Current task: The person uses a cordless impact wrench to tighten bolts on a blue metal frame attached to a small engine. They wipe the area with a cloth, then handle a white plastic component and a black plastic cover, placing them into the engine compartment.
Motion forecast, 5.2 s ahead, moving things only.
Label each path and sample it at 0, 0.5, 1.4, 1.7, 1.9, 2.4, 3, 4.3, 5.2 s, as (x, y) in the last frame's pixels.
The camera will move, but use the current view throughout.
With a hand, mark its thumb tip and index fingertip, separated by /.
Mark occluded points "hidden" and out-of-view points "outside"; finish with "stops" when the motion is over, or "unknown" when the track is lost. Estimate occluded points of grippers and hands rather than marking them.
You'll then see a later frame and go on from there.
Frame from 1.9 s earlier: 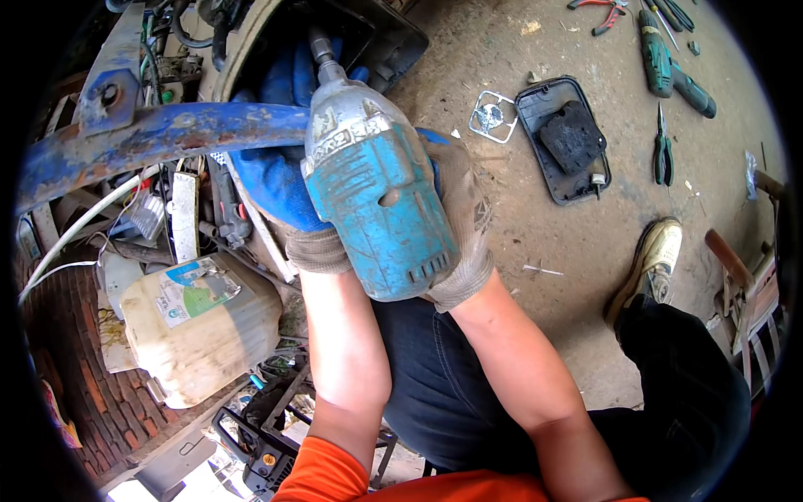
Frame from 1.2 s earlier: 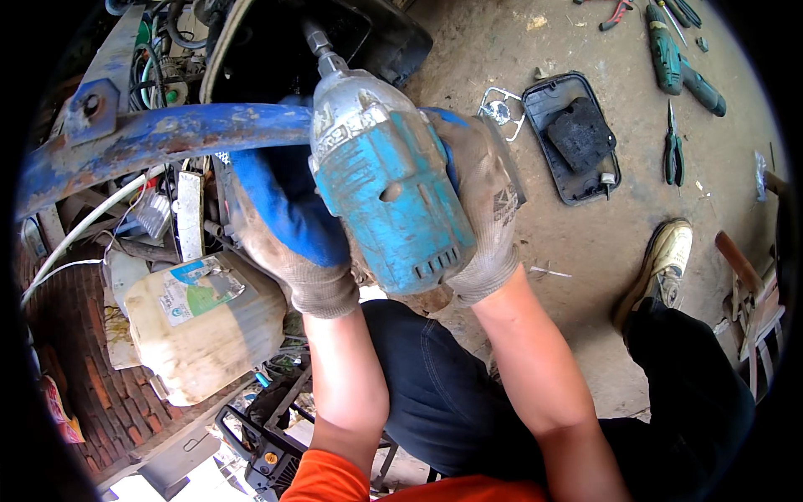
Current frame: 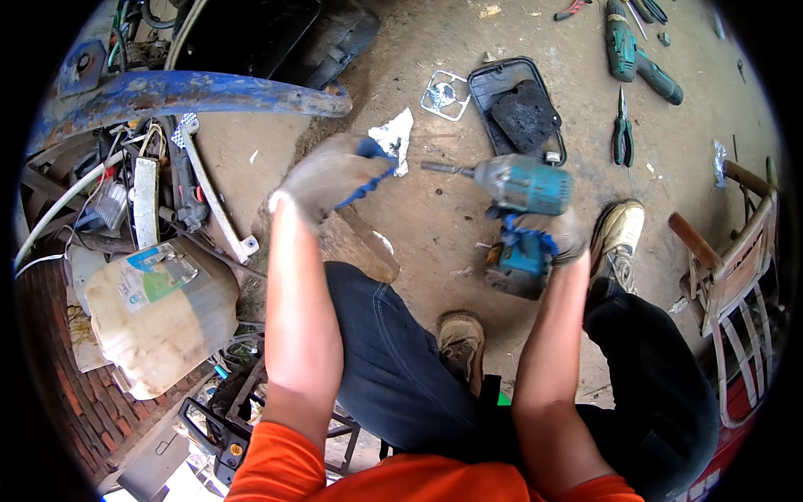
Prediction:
teal cordless impact wrench: (521, 207) (542, 215) stops
stained white cloth: (394, 138) (394, 138) (394, 138) (391, 137) (384, 135) (404, 142) (438, 132) (472, 140) (431, 157)
small metal nut: hidden hidden hidden hidden (361, 147) hidden hidden (460, 113) (413, 113)
left hand: (392, 169)/(381, 170) (440, 197)/(430, 184) (421, 159)/(418, 166) (358, 150)/(360, 155) (352, 142)/(358, 146) (388, 127)/(399, 129) (424, 124)/(439, 117) (449, 142)/(460, 104) (412, 128)/(402, 108)
right hand: (525, 213)/(514, 182) (514, 222)/(503, 210) (539, 197)/(542, 209) (406, 153)/(427, 157) (395, 149)/(409, 145) (410, 150)/(421, 130) (458, 127)/(446, 120) (480, 122)/(465, 119) (443, 115)/(436, 125)

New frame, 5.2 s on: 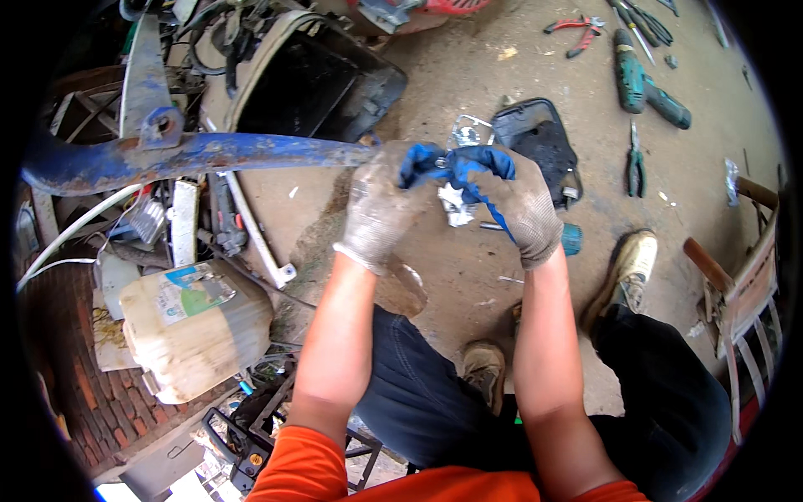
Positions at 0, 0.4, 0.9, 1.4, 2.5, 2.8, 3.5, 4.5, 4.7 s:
left hand: (440, 174)/(430, 156) (428, 203)/(424, 175) (372, 198)/(376, 174) (372, 197)/(378, 182) (374, 201)/(376, 185) (377, 196)/(381, 182) (387, 202)/(381, 175) (410, 204)/(409, 187) (461, 191)/(453, 182)
right hand: (466, 163)/(461, 171) (446, 188)/(447, 195) (312, 88)/(332, 87) (284, 93)/(297, 82) (279, 90)/(293, 88) (271, 90)/(292, 89) (275, 89)/(295, 86) (410, 80)/(401, 106) (576, 197)/(575, 202)

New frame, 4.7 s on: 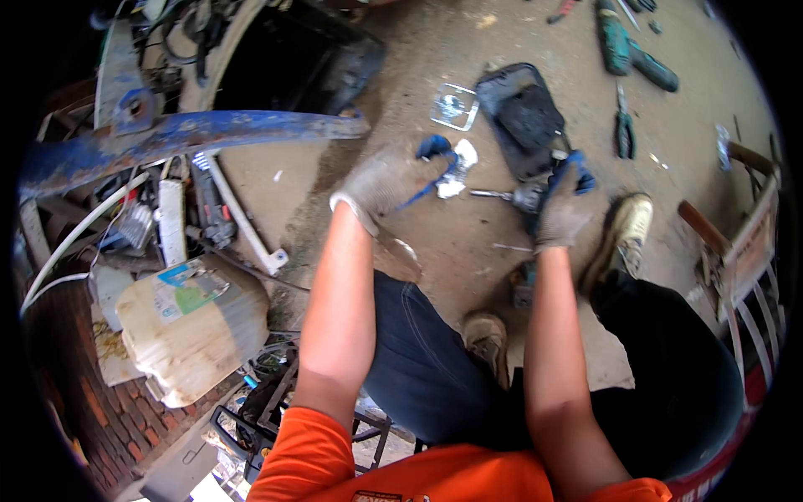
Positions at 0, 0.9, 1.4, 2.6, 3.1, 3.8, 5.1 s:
teal cordless impact wrench: (529, 213) (532, 193) (373, 237) (265, 222) (265, 222) (260, 217) (276, 217)
left hand: (447, 159)/(438, 152) (457, 128)/(459, 114) (197, 218)/(223, 248) (237, 188)/(258, 165) (239, 189)/(259, 158) (233, 189)/(250, 154) (247, 172)/(245, 143)
right hand: (565, 161)/(564, 166) (534, 220)/(534, 190) (438, 268)/(434, 218) (264, 241)/(289, 168) (270, 229)/(296, 163) (272, 220)/(294, 157) (316, 204)/(318, 150)

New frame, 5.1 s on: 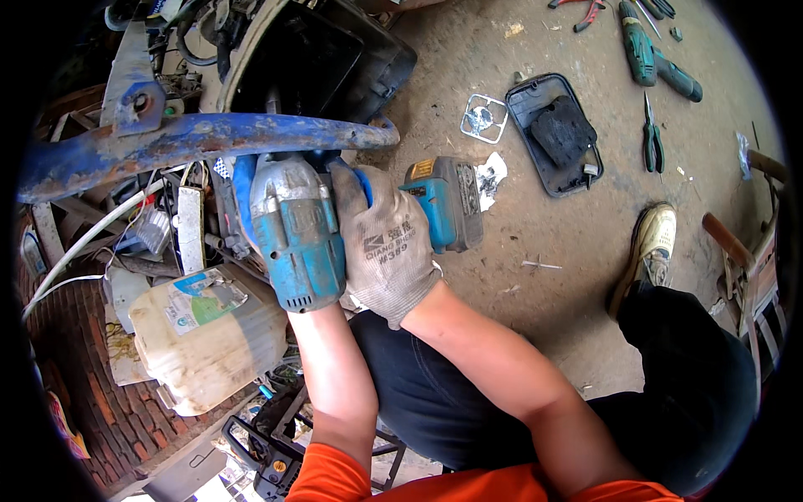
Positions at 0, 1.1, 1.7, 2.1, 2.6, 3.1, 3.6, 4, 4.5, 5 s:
teal cordless impact wrench: (299, 232) (425, 206) (395, 189) (389, 190) (391, 190) (392, 192) (469, 210) (540, 246) (524, 258) (524, 258)
left hand: (268, 182)/(266, 152) (315, 161)/(348, 158) (309, 158)/(321, 147) (328, 160)/(334, 153) (325, 152)/(334, 147) (332, 150)/(340, 148) (326, 141)/(350, 133) (344, 131)/(362, 139) (433, 160)/(429, 158) (478, 196)/(476, 186)
right hand: (342, 220)/(344, 162) (413, 201)/(410, 159) (375, 206)/(395, 146) (379, 209)/(405, 126) (376, 204)/(390, 150) (383, 210)/(404, 134) (439, 218)/(447, 159) (529, 255)/(515, 235) (530, 183)/(543, 163) (496, 161)/(488, 143)

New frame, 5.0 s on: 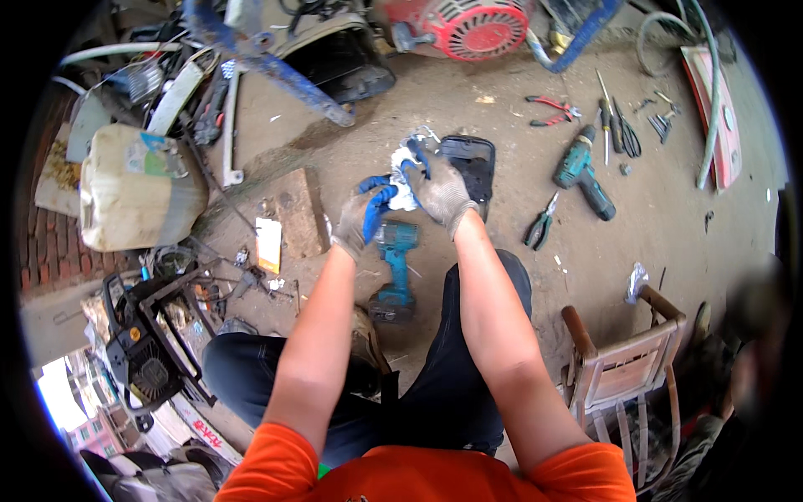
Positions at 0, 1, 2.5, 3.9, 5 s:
stained white cloth: (404, 176) (533, 169) (386, 144) (362, 179) (335, 194)
square silver-white filter grid plate: (424, 138) (421, 142) (365, 173) (330, 209) (332, 204)
left hand: (384, 190)/(387, 183) (418, 158)/(396, 125) (342, 171)/(344, 166) (306, 211)/(313, 210) (304, 198)/(314, 195)
right hand: (407, 172)/(412, 160) (547, 158)/(538, 153) (399, 163)/(397, 132) (373, 186)/(369, 191) (348, 189)/(355, 178)

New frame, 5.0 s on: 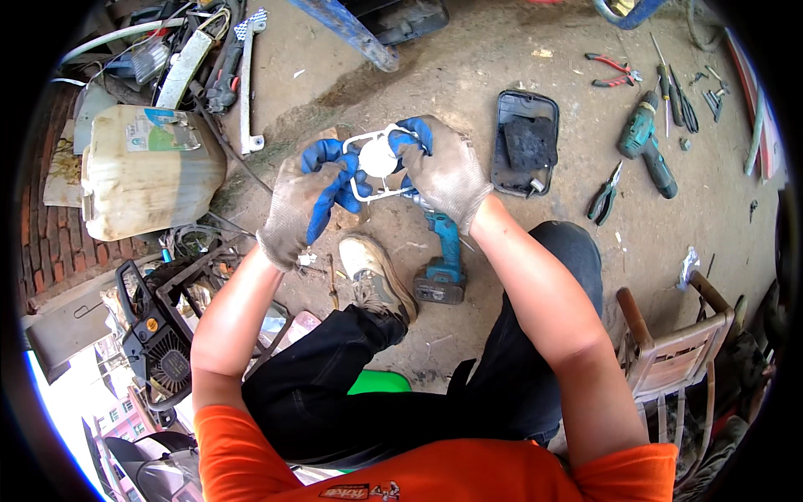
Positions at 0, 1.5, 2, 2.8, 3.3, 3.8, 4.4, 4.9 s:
stained white cloth: (378, 156) (384, 121) (388, 139) (399, 143) (379, 173) (386, 173) (384, 167) (386, 166)
square silver-white filter grid plate: (380, 164) (391, 120) (387, 144) (398, 167) (385, 169) (384, 170) (382, 177) (377, 163)
left hand: (343, 159)/(355, 155) (353, 135)/(361, 127) (355, 142)/(363, 136) (375, 139)/(386, 131) (345, 117)/(420, 126) (348, 149)/(424, 149) (345, 129)/(417, 146) (325, 119)/(409, 131)
right hand: (398, 148)/(405, 135) (406, 138)/(411, 157) (422, 134)/(425, 139) (421, 133)/(410, 122) (449, 128)/(432, 116) (406, 170)/(409, 155) (391, 188)/(394, 147) (414, 174)/(404, 147)

